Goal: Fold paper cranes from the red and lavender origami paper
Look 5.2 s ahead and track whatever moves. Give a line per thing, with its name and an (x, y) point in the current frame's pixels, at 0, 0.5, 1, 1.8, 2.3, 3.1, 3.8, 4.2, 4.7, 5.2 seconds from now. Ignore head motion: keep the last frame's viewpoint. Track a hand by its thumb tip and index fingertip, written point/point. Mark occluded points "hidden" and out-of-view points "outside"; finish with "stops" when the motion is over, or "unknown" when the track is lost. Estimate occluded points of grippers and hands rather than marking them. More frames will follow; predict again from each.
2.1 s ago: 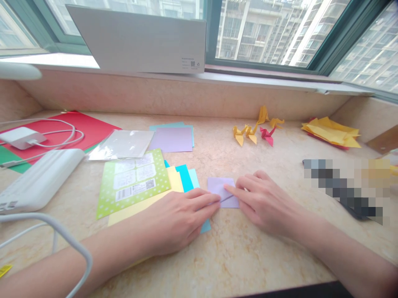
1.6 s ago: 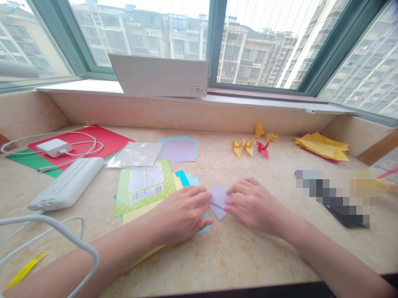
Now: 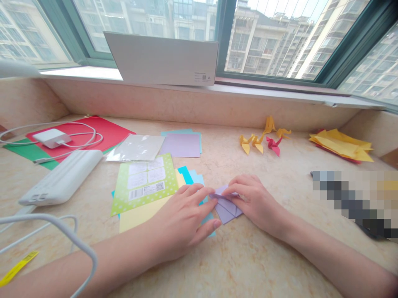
left hand: (220, 222)/(220, 204) (218, 220)/(220, 201) (218, 222)/(216, 206) (215, 210)/(217, 198) (214, 211)/(215, 200) (208, 205)/(214, 197) (210, 206)/(214, 201) (212, 212)/(225, 203) (212, 216)/(228, 209) (217, 211)/(225, 211)
right hand: (228, 196)/(222, 199) (231, 198)/(220, 198) (230, 202)/(220, 201) (234, 203)/(225, 202) (239, 205)/(227, 200) (232, 205)/(226, 204) (240, 210)/(233, 212) (238, 212)/(232, 211) (240, 220)/(231, 213) (234, 218)/(236, 216)

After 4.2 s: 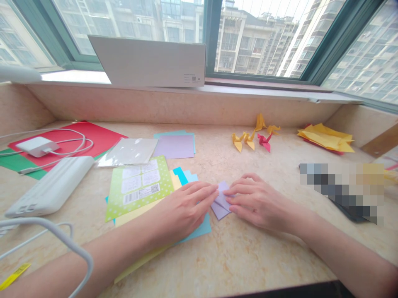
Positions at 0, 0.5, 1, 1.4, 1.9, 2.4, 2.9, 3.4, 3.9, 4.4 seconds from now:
folded lavender origami paper: (221, 201) (222, 200) (221, 200) (228, 185) (234, 186) (242, 193) (241, 196) (242, 196) (244, 194) (246, 195)
left hand: (207, 209)/(219, 200) (207, 214)/(222, 206) (212, 208)/(219, 208) (224, 190)/(225, 193) (230, 181)/(227, 180) (234, 180)/(236, 182) (231, 177)/(236, 194) (237, 185)/(239, 201) (236, 193)/(241, 185) (239, 191)/(242, 197)
right hand: (232, 208)/(227, 207) (234, 215)/(225, 209) (228, 214)/(230, 212) (235, 180)/(232, 184) (233, 179)/(230, 175) (245, 179)/(237, 178) (246, 186)/(240, 189) (252, 189)/(242, 192) (254, 186)/(243, 192) (257, 188)/(248, 196)

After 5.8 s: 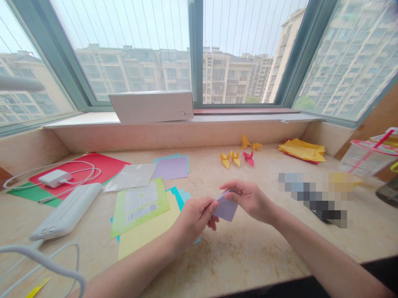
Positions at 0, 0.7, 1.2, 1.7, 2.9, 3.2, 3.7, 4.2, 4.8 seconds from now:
folded lavender origami paper: (226, 206) (228, 203) (225, 204) (226, 206) (227, 202) (226, 197) (217, 188) (214, 188) (213, 192)
left hand: (218, 204)/(218, 219) (221, 204)/(224, 213) (219, 202)/(217, 219) (221, 203)/(219, 222) (222, 205)/(226, 215) (222, 202)/(226, 206) (213, 191)/(210, 182) (216, 195)/(221, 201) (217, 195)/(219, 196)
right hand: (225, 196)/(220, 191) (225, 191)/(224, 190) (222, 195)/(220, 192) (222, 193)/(220, 195) (222, 193)/(220, 186) (224, 191)/(222, 176) (223, 200)/(217, 193) (224, 191)/(221, 176) (222, 193)/(219, 181)

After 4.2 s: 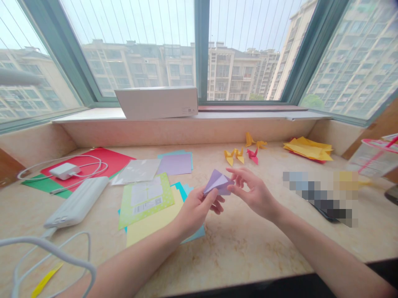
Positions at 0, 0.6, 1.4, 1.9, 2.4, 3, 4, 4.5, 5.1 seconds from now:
folded lavender origami paper: (219, 184) (218, 188) (216, 184) (217, 186) (219, 196) (221, 200) (221, 194) (223, 187) (224, 189)
left hand: (221, 190)/(225, 197) (222, 191)/(223, 192) (219, 190)/(214, 175) (217, 188)/(210, 171) (224, 197)/(221, 199) (222, 191)/(226, 199) (224, 193)/(228, 193) (228, 198)/(229, 204) (230, 199)/(231, 205)
right hand: (229, 187)/(225, 172) (226, 189)/(223, 177) (227, 193)/(225, 171) (227, 187)/(225, 167) (224, 191)/(221, 184) (222, 193)/(220, 185) (224, 189)/(228, 189) (227, 184)/(230, 185) (227, 183)/(231, 188)

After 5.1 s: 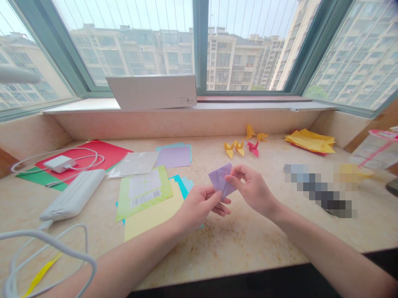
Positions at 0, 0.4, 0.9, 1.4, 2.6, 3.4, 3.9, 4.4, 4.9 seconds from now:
folded lavender origami paper: (223, 181) (223, 181) (224, 179) (225, 178) (227, 177) (226, 178) (222, 180) (218, 188) (216, 192)
left hand: (229, 192)/(230, 198) (229, 193)/(232, 197) (232, 197)/(234, 192) (228, 190)/(233, 189) (231, 194)/(231, 200) (231, 198)/(231, 202) (229, 192)/(230, 198) stops
right hand: (226, 176)/(230, 181) (225, 176)/(230, 181) (227, 174)/(232, 179) (228, 173)/(233, 178) (231, 173)/(236, 176) (231, 174)/(235, 177) (226, 177)/(233, 176) (221, 183)/(222, 180) (227, 185)/(218, 179)

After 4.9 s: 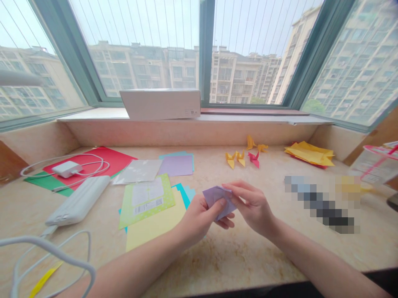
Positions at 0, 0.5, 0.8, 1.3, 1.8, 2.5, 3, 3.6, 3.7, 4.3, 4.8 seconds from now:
folded lavender origami paper: (219, 201) (224, 205) (225, 205) (226, 204) (222, 206) (223, 210) (225, 209) (228, 206) (228, 205) (223, 191) (221, 198)
left hand: (230, 200)/(233, 205) (222, 194)/(218, 203) (225, 197)/(220, 203) (224, 196)/(219, 204) (228, 205)/(220, 207) (228, 200)/(231, 214) (223, 195)/(231, 213) (228, 198)/(229, 212) (228, 197)/(228, 211) (222, 191)/(218, 199) (225, 195)/(228, 199)
right hand: (230, 195)/(221, 188) (225, 194)/(224, 190) (226, 193)/(224, 191) (229, 194)/(224, 189) (225, 195)/(222, 194) (228, 199)/(223, 201) (230, 199)/(224, 202) (230, 192)/(226, 191) (230, 190)/(225, 188) (225, 192)/(222, 181) (225, 194)/(220, 194)

